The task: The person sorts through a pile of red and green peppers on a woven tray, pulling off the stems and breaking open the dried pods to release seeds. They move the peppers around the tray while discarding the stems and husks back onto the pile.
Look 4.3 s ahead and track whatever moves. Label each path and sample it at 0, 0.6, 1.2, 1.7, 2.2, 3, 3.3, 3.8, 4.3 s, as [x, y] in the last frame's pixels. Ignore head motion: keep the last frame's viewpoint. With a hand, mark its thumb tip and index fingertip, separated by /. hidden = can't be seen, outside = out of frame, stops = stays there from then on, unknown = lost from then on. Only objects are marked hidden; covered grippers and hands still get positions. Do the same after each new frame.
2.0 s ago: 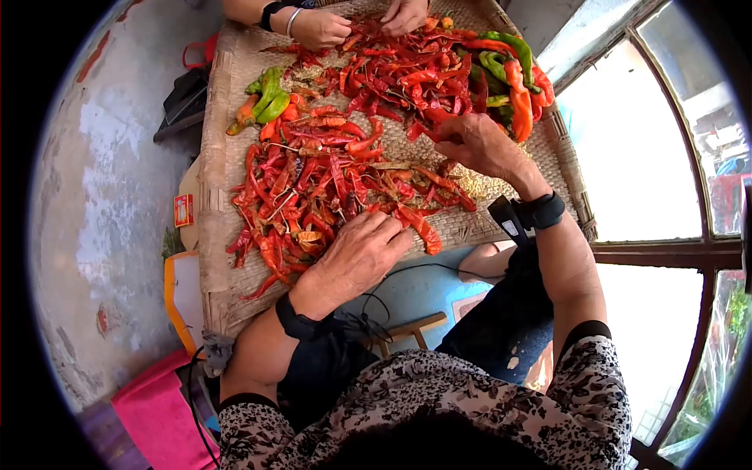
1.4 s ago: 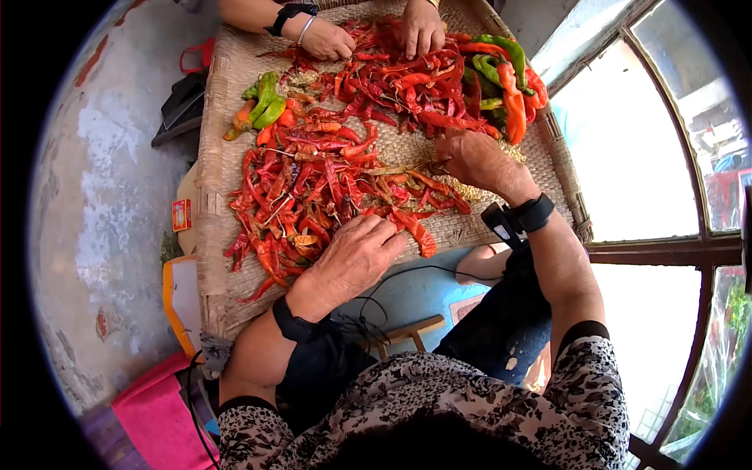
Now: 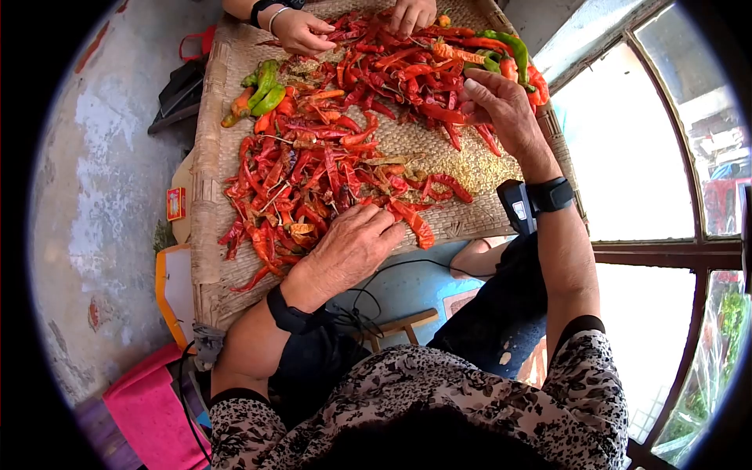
tan dried pepper husk: [387, 160] [387, 160] [384, 159] [407, 113] hidden hidden hidden hidden hidden
shriveled orange-brown pepper: hidden hidden hidden hidden hidden [394, 167] [403, 165] [429, 151] hidden
right hand: [478, 70]/[467, 75] [451, 181]/[455, 170] [413, 152]/[403, 140] [427, 139]/[430, 136] [430, 185]/[435, 174] [421, 169]/[420, 148] [420, 178]/[421, 167] [449, 135]/[453, 142] [401, 139]/[404, 121]

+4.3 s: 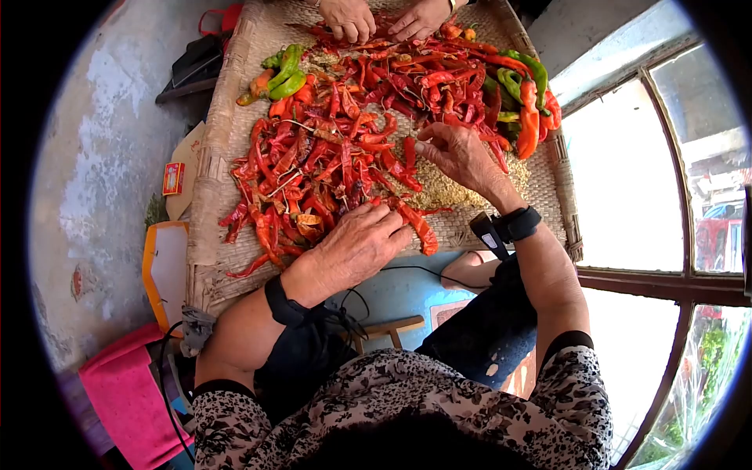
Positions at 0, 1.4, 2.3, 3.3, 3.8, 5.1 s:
broad orange-red pepper: [419, 228] [419, 228] [419, 228] [458, 133] stops
short orange dried pepper: hidden [401, 167] [446, 145] hidden hidden hidden
slender red dried pepper: hidden hidden hidden [414, 212] [409, 210] [460, 198]
right hand: [418, 144]/[422, 127] [439, 163]/[439, 162] [451, 138]/[447, 142] [466, 119]/[466, 114] [431, 206]/[432, 198] [444, 195]/[439, 177]

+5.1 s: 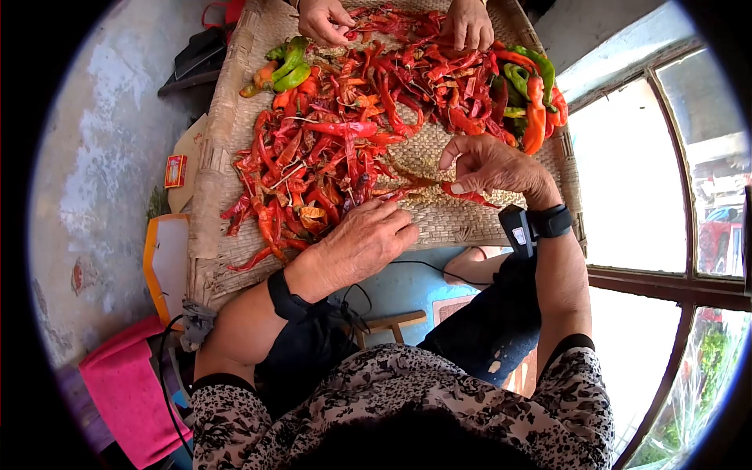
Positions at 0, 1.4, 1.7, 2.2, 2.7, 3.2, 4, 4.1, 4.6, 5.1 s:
right hand: [450, 189]/[445, 171] [403, 144]/[399, 129] [437, 162]/[432, 153] [480, 75]/[472, 69] [398, 143]/[377, 116] [455, 156]/[443, 134] [472, 170]/[483, 160] [456, 174]/[460, 155] [521, 82]/[523, 73] [439, 180]/[434, 171]

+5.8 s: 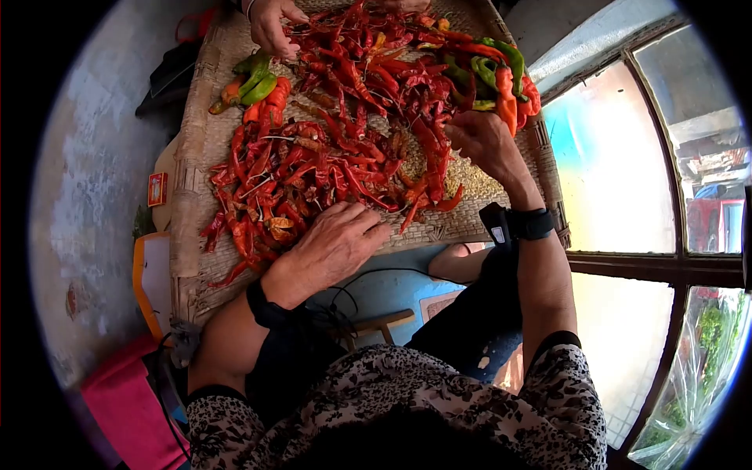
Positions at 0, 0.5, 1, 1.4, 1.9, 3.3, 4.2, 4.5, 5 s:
wrinkled orange-red pepper: hidden hidden hidden hidden hidden [427, 163] [403, 113] stops
right hand: [443, 128]/[449, 120] [432, 179]/[437, 168] [446, 156]/[436, 141] [427, 180]/[422, 169] [433, 129]/[435, 99] [433, 160]/[426, 160] [392, 158]/[410, 150] [406, 165]/[416, 158] [398, 165]/[406, 141]

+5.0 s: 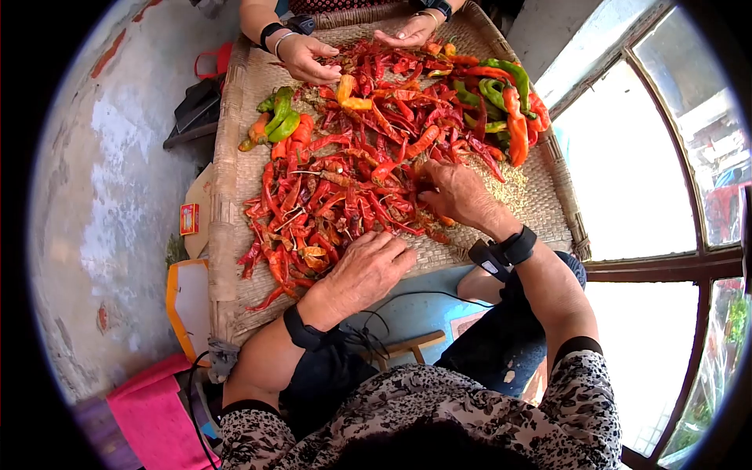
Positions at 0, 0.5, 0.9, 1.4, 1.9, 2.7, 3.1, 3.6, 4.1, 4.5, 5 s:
yellow pepper: [353, 100] [353, 100] [353, 100] [353, 100] [353, 100] [353, 100] [353, 100] [353, 100] [353, 100] [352, 125] [352, 160]
left hand: [399, 263]/[410, 251] [398, 262]/[408, 253] [397, 264]/[407, 251] [396, 263]/[409, 252] [394, 266]/[407, 255] [291, 183]/[354, 155] [307, 183]/[365, 162] [387, 281]/[400, 250] [316, 213]/[317, 200] [382, 158]/[373, 137] [379, 199]/[383, 190]
right hand: [420, 193]/[426, 170] [457, 105]/[449, 105] [404, 167]/[403, 154] [416, 179]/[421, 168] [421, 157]/[420, 158] [433, 201]/[439, 190] [441, 191]/[443, 185] [450, 127]/[454, 110] [411, 178]/[409, 175] [434, 150]/[435, 153] [436, 159]/[429, 146]

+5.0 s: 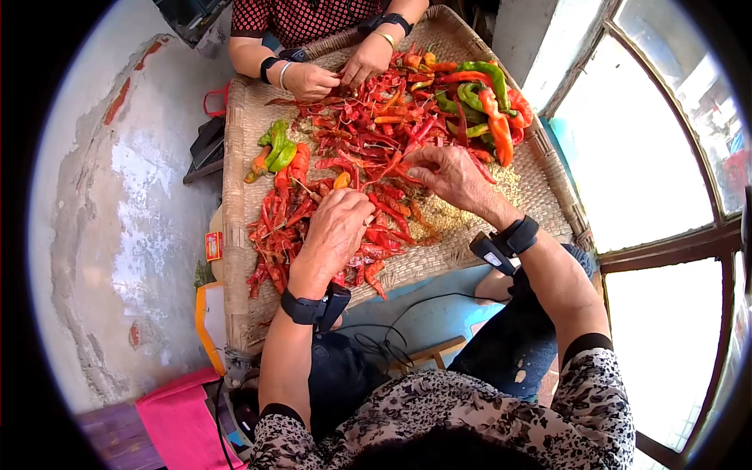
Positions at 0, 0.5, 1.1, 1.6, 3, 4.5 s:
yellow pepper: [342, 181] [377, 163] [377, 163] [377, 163] [377, 163] [390, 199]
long pale orange dried pepper: hidden [328, 186] [351, 204] [392, 151] hidden hidden
left hand: [367, 214]/[370, 205] [336, 168]/[338, 170] [331, 188]/[340, 182] [371, 216]/[363, 187] [369, 233]/[365, 230] [374, 240]/[373, 227]
right hand: [416, 169]/[409, 158] [401, 186]/[396, 173] [409, 120]/[407, 122] [409, 180]/[414, 183] [420, 168]/[419, 152] [410, 209]/[410, 203]

